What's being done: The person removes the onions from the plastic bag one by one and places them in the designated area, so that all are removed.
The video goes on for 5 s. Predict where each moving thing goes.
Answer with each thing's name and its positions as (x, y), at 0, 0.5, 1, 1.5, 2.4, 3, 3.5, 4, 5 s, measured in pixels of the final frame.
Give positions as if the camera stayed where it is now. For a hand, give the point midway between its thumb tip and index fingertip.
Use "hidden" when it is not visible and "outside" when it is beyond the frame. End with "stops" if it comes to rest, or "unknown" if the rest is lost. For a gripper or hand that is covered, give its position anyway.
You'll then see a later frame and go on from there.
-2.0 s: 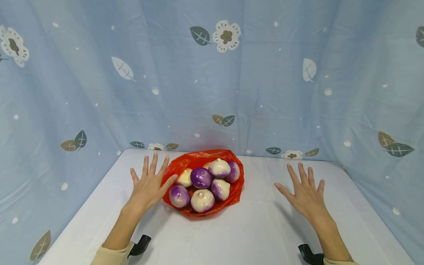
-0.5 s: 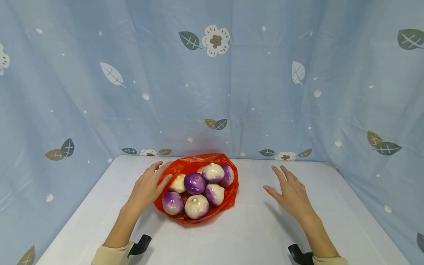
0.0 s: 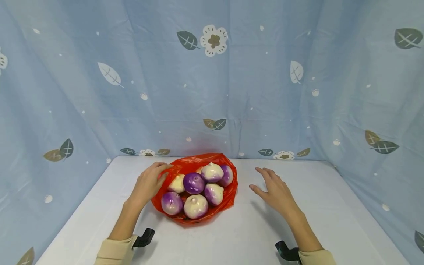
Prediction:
white and purple onion: (212, 172) (212, 172) (212, 172) (212, 172) (212, 172) (212, 172) (222, 170) (233, 170) (250, 168)
right hand: (253, 179) (239, 177) (228, 176) (215, 173) (208, 174) (210, 172) (220, 171) (233, 171) (251, 170)

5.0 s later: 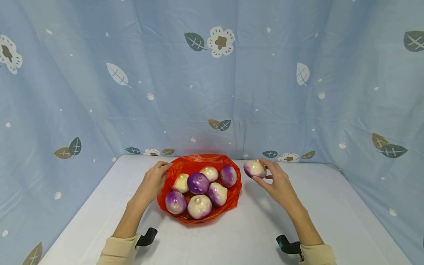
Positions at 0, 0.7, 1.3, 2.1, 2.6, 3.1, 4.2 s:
white and purple onion: (254, 169) (259, 172) (263, 174) (262, 178) (263, 181) (263, 181) (257, 180)
right hand: (256, 171) (261, 173) (264, 174) (263, 178) (263, 181) (263, 182) (258, 182)

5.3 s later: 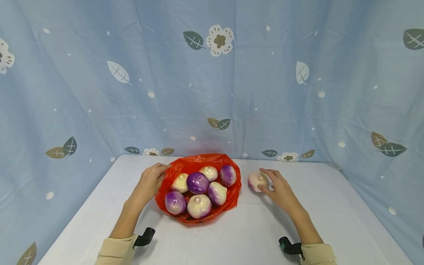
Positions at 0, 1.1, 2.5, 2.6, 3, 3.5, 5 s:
right hand: (260, 180) (256, 178) (231, 182) (229, 183) (223, 188) (221, 191) (217, 196)

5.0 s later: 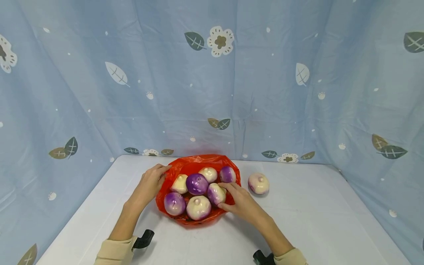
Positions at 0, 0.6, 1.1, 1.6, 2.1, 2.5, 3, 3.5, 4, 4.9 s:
white and purple onion: (217, 194) (217, 193) (220, 191) (223, 188) (230, 183) (237, 180) (249, 175) (262, 170) (272, 171) (281, 176)
right hand: (216, 197) (217, 196) (220, 194) (223, 191) (230, 188) (237, 184) (250, 178) (264, 174) (274, 173) (283, 178)

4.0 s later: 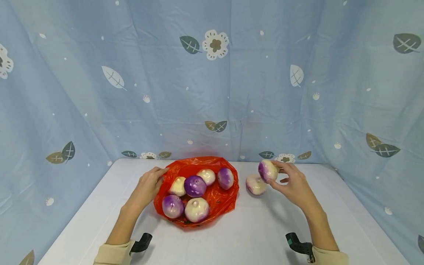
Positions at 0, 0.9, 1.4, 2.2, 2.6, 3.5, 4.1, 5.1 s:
white and purple onion: (268, 172) (278, 176) (279, 180) (279, 184) stops
right hand: (271, 174) (280, 178) (281, 181) (279, 185) (277, 186) (278, 184) (271, 181) (250, 186)

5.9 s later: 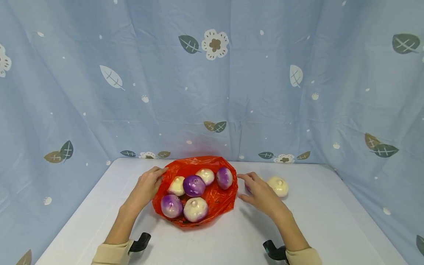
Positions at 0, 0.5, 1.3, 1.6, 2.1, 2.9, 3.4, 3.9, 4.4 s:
right hand: (237, 188) (228, 184) (221, 181) (221, 181) (220, 179) (221, 180) (220, 180) (222, 181) (228, 180)

